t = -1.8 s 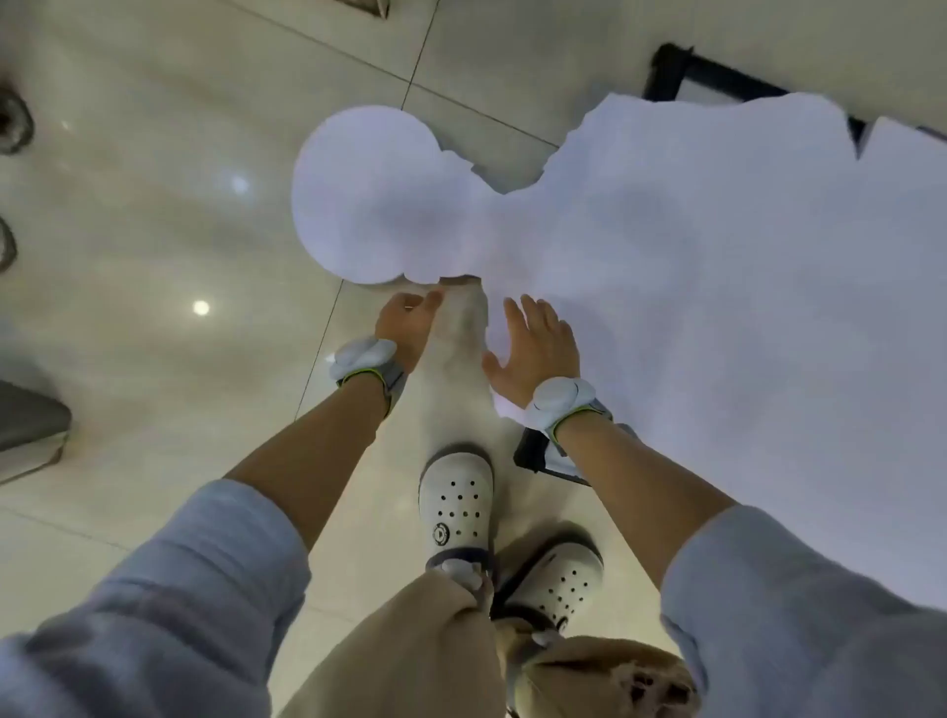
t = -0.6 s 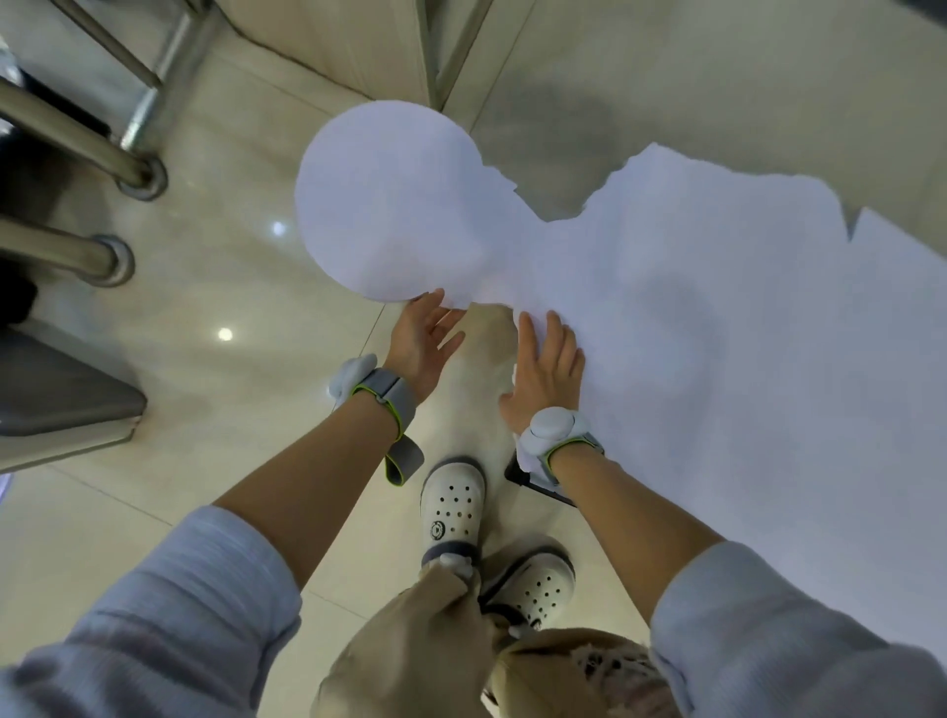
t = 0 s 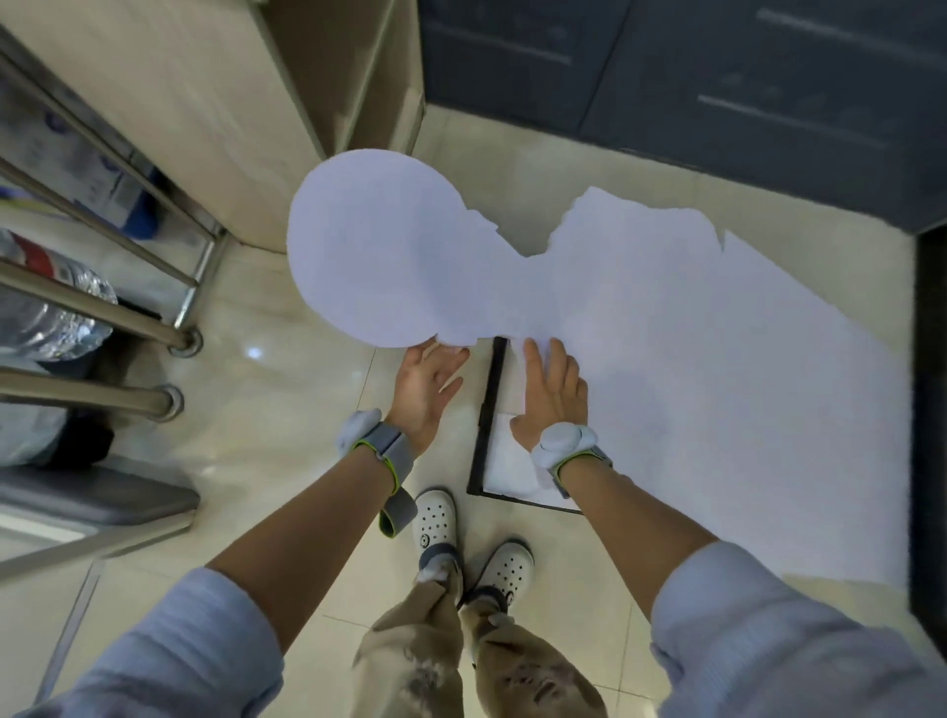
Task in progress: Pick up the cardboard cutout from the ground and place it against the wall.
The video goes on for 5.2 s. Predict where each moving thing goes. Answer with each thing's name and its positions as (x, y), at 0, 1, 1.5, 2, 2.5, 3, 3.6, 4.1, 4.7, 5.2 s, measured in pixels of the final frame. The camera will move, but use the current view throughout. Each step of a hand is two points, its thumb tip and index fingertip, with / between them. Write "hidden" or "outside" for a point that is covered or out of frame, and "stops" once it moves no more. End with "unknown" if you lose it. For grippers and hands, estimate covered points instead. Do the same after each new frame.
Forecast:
police officer cardboard cutout: (710, 378) outside outside hidden hidden hidden hidden hidden hidden hidden
left hand: (451, 352)/(446, 333) outside unknown
right hand: (521, 413)/(533, 338) outside unknown

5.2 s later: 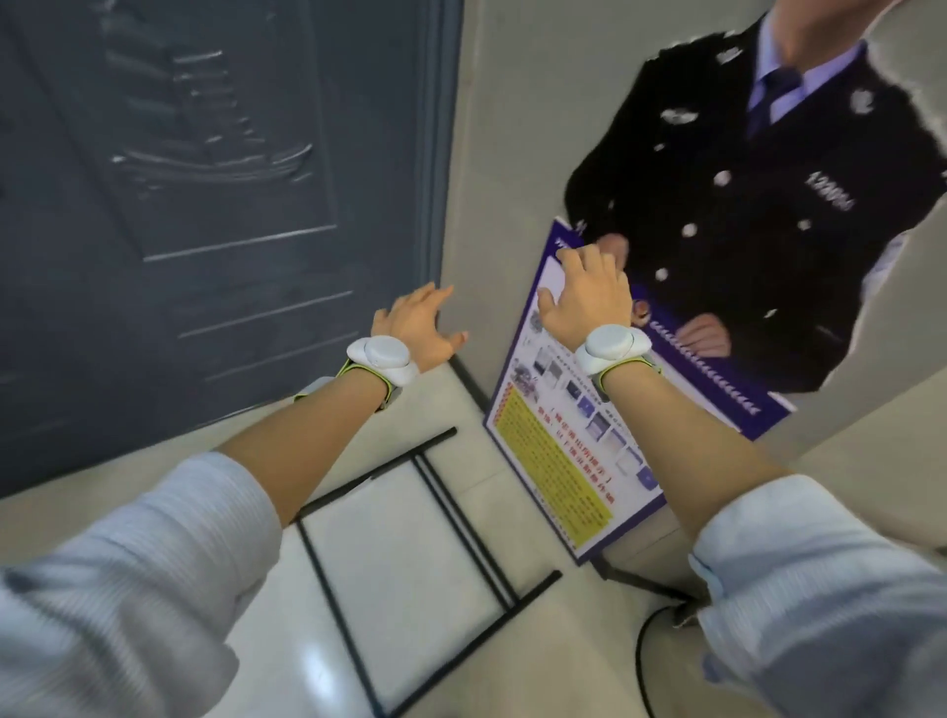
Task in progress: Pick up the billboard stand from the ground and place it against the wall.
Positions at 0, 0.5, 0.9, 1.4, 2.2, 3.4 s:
black-framed billboard stand: (363, 607) (363, 607) (363, 607) (363, 607) (349, 608) (330, 586)
left hand: (464, 334)/(447, 285) (150, 576)/(136, 525) outside/(36, 705) outside outside outside
right hand: (543, 294)/(563, 263) (234, 492)/(257, 453) (125, 671)/(148, 625) outside outside outside

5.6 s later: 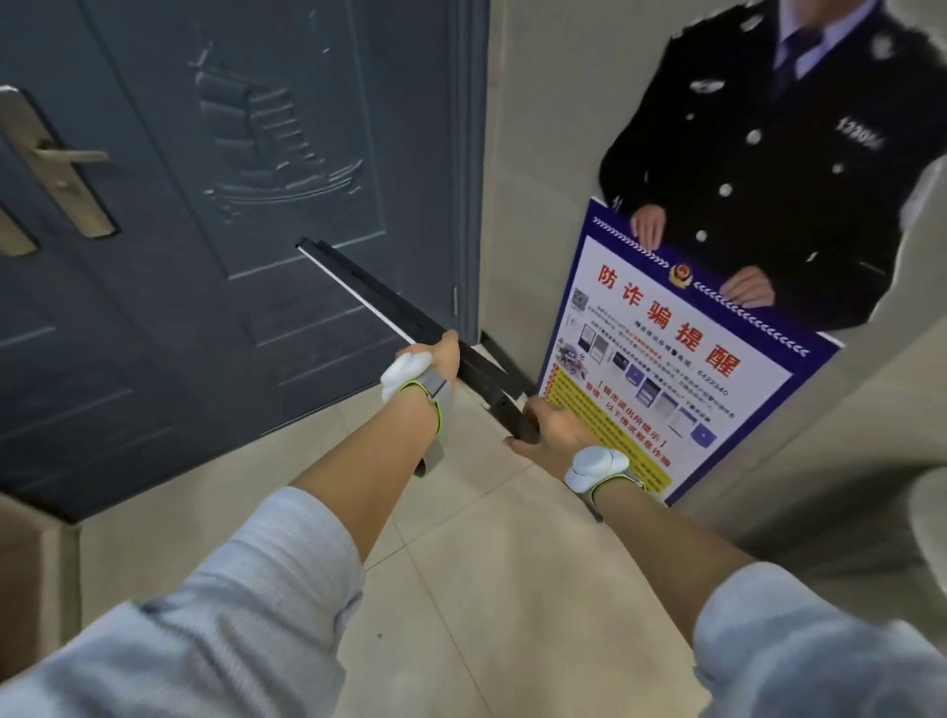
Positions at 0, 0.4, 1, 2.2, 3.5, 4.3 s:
black-framed billboard stand: (459, 363) (543, 381) (593, 338) (658, 287) stops
right hand: (505, 439)/(527, 420) (590, 387)/(604, 377) (705, 349)/(725, 344) (823, 320)/(845, 325) (821, 311)/(848, 322) (821, 313)/(854, 323)

